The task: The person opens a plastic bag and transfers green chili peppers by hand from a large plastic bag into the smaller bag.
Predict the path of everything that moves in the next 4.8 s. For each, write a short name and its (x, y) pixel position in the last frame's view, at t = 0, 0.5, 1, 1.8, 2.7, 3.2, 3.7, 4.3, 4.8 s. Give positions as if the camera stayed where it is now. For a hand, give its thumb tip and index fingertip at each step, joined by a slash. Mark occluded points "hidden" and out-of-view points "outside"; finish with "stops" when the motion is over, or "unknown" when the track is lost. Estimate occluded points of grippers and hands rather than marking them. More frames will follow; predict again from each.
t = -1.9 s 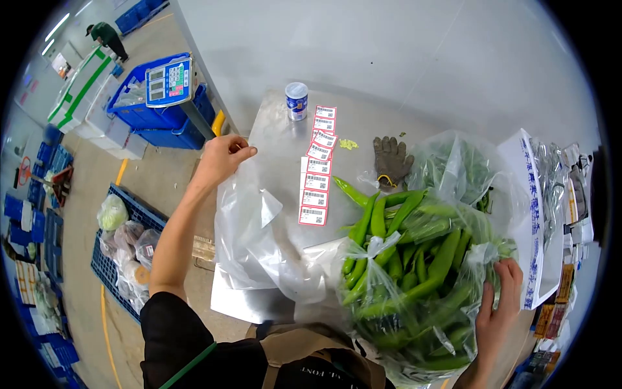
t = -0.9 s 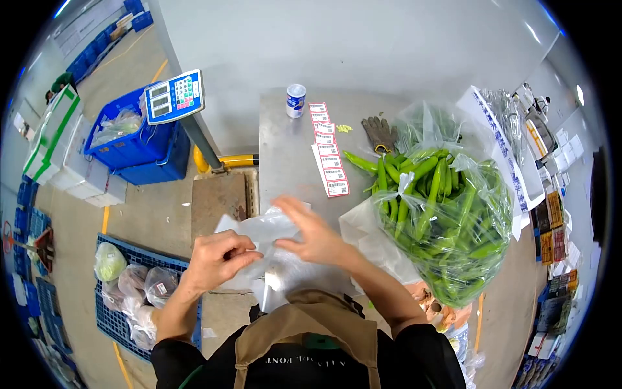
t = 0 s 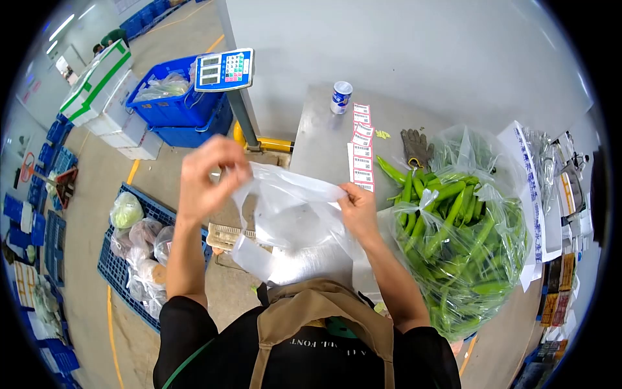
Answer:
small translucent plastic bag: (290, 209) (298, 206) (304, 231) (286, 257) (290, 241) (290, 242) (303, 243) stops
left hand: (247, 170)/(243, 165) (253, 194)/(274, 189) (271, 216)/(274, 217) (283, 226)/(288, 230) (291, 219)/(295, 216) (297, 208)/(303, 212) (307, 217)/(310, 215) (311, 218)/(316, 218) (313, 218)/(317, 220)
right hand: (341, 196)/(334, 192) (319, 243)/(323, 241) (325, 273)/(333, 267) (298, 230)/(300, 229) (306, 219)/(306, 217) (299, 223)/(302, 217) (319, 217)/(316, 219) stops

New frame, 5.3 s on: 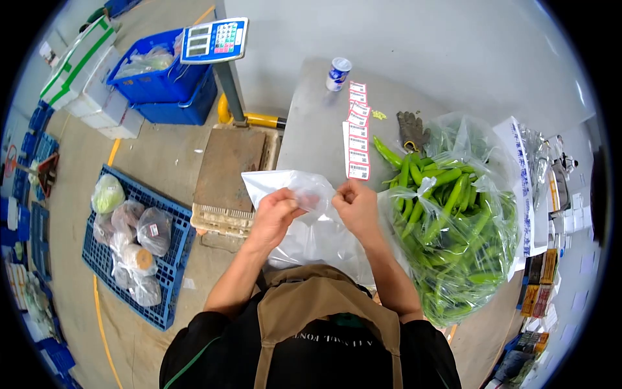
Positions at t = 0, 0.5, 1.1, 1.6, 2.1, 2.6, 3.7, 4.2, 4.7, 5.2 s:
small translucent plastic bag: (309, 219) (301, 202) (325, 189) (355, 192) (344, 195) (337, 192) (336, 195) (327, 205) (320, 196) (318, 190)
pair of green chili peppers: hidden hidden hidden hidden hidden hidden (333, 187) (334, 212) stops
left hand: (297, 199)/(302, 195) (185, 148)/(195, 142) (322, 196)/(319, 187) (264, 190)/(267, 174) (284, 217)/(285, 196) (288, 213)/(283, 189) (288, 158)/(304, 167) (293, 177)/(307, 183) (309, 200)/(310, 188) (289, 191)/(298, 177)
right hand: (335, 196)/(337, 195) (374, 218)/(377, 212) (381, 188)/(383, 167) (404, 137)/(397, 119) (457, 182)/(467, 181) (447, 185)/(453, 184) (346, 204)/(346, 173) (431, 200)/(442, 200) (407, 145)/(422, 140) (408, 143)/(414, 144)

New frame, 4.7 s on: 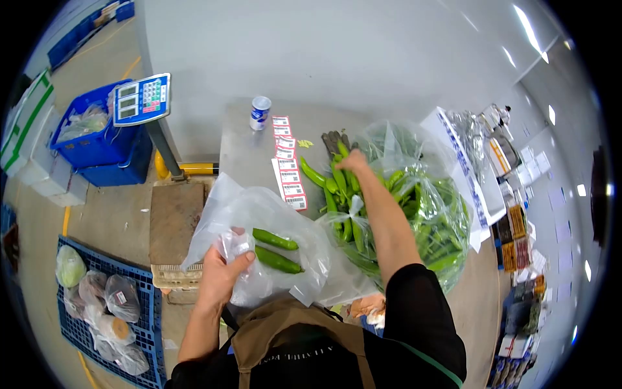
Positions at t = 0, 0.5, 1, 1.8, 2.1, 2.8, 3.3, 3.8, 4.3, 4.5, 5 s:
small translucent plastic bag: (258, 241) (255, 236) (254, 240) (235, 245) (246, 242) (276, 255) (271, 255) (256, 240) (255, 241) (253, 242) (239, 242)
handful of green chili peppers: (345, 165) (345, 169) (339, 191) (266, 244) (273, 249) (279, 253) (270, 250) stops
handful of green chili peppers: hidden hidden hidden hidden hidden hidden (349, 179) (343, 182) (366, 144) (391, 127) (302, 197)
left hand: (248, 247)/(247, 236) (230, 243)/(234, 228) (220, 210)/(238, 202) (205, 216)/(228, 209) (206, 213)/(228, 205) (228, 233)/(247, 215) (222, 247)/(242, 234) (224, 232)/(242, 224) (217, 230)/(229, 217) (210, 221)/(227, 211) (197, 214)/(220, 201)
right hand: (336, 166)/(350, 157) (337, 164)/(343, 162) (315, 224)/(326, 170) (273, 259)/(278, 240) (303, 274)/(305, 258) (306, 261)/(309, 249) (343, 180)/(361, 170) (335, 179)/(360, 166) (358, 144)/(384, 126) (381, 130)/(412, 112) (285, 239)/(314, 173)

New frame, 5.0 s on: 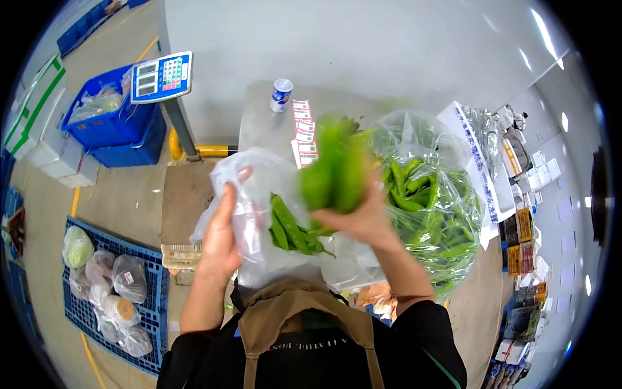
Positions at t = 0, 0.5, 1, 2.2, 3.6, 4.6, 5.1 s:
small translucent plastic bag: (267, 214) (281, 216) (270, 208) (265, 220) (273, 202) (278, 219) (279, 210)
handful of green chili peppers: (335, 170) (280, 221) (280, 221) hidden hidden hidden hidden
handful of green chili peppers: hidden (357, 196) (356, 203) (284, 237) hidden hidden hidden
handful of green chili peppers: hidden hidden hidden (355, 173) (362, 172) (270, 196) hidden
left hand: (226, 183)/(249, 172) (233, 199)/(255, 190) (237, 197)/(259, 190) (230, 188)/(252, 175) (219, 197)/(245, 191) (218, 204)/(240, 196) (231, 200)/(253, 195)
right hand: (317, 211)/(348, 148) (346, 177)/(358, 162) (344, 196)/(353, 175) (292, 233)/(287, 202) (344, 197)/(344, 185) (345, 165)/(343, 158) (363, 177)/(389, 165)

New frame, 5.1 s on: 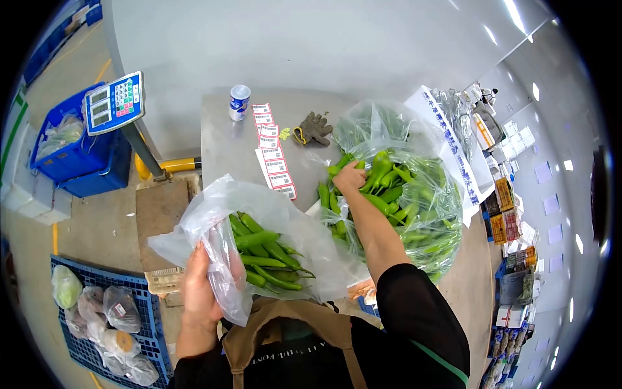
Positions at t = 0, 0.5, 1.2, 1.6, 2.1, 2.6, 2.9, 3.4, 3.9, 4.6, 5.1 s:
small translucent plastic bag: (248, 245) (235, 256) (265, 254) (252, 255) (235, 247) (245, 254) (239, 251) (238, 251) (230, 251) (239, 265) (231, 259)
handful of green chili peppers: (350, 167) (353, 167) (355, 168) (361, 144) (259, 239) (251, 250) (251, 250) (251, 250) hidden hidden hidden
handful of green chili peppers: hidden hidden hidden hidden hidden (357, 171) (351, 173) (352, 169) (405, 149) (249, 263) (249, 263)
left hand: (196, 244)/(219, 232) (190, 258)/(211, 244) (202, 246)/(220, 233) (194, 233)/(213, 211) (174, 227)/(195, 203) (180, 234)/(201, 223) (177, 240)/(201, 232) (178, 241)/(200, 226) (174, 228)/(195, 212) (177, 260)/(202, 234) (177, 256)/(202, 235)
right hand: (335, 178)/(360, 162) (334, 171)/(346, 168) (336, 164)/(357, 148) (353, 160)/(379, 121) (279, 275)/(261, 228) (350, 184)/(359, 166) (345, 189)/(346, 164) (340, 181)/(347, 164) (397, 151)/(400, 111) (329, 205)/(334, 176) (331, 217)/(333, 189)

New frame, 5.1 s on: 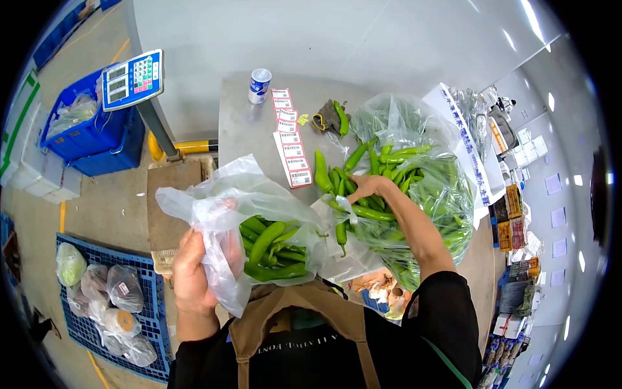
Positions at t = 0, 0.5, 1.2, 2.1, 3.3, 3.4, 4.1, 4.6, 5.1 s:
small translucent plastic bag: (251, 233) (252, 231) (245, 236) (251, 220) (248, 229) (255, 227) (245, 215) (248, 228) (253, 219)
handful of green chili peppers: (369, 201) (367, 208) (370, 203) (242, 219) (253, 238) (262, 235) (256, 240) hidden hidden
handful of green chili peppers: hidden hidden hidden hidden (365, 174) (374, 164) (432, 162) (259, 211) (246, 211)
left hand: (194, 227)/(221, 207) (192, 219)/(216, 202) (192, 226)/(219, 205) (177, 181)/(199, 168) (186, 200)/(216, 180) (195, 191)/(222, 175) (198, 157)/(216, 145) (205, 199)/(228, 185) (173, 190)/(196, 169)
right hand: (346, 204)/(350, 177) (351, 204)/(353, 181) (359, 203)/(361, 182) (269, 254)/(261, 213) (358, 177)/(361, 170) (371, 167)/(374, 159) (451, 160)/(474, 123) (219, 201)/(214, 191) (330, 176)/(332, 150)

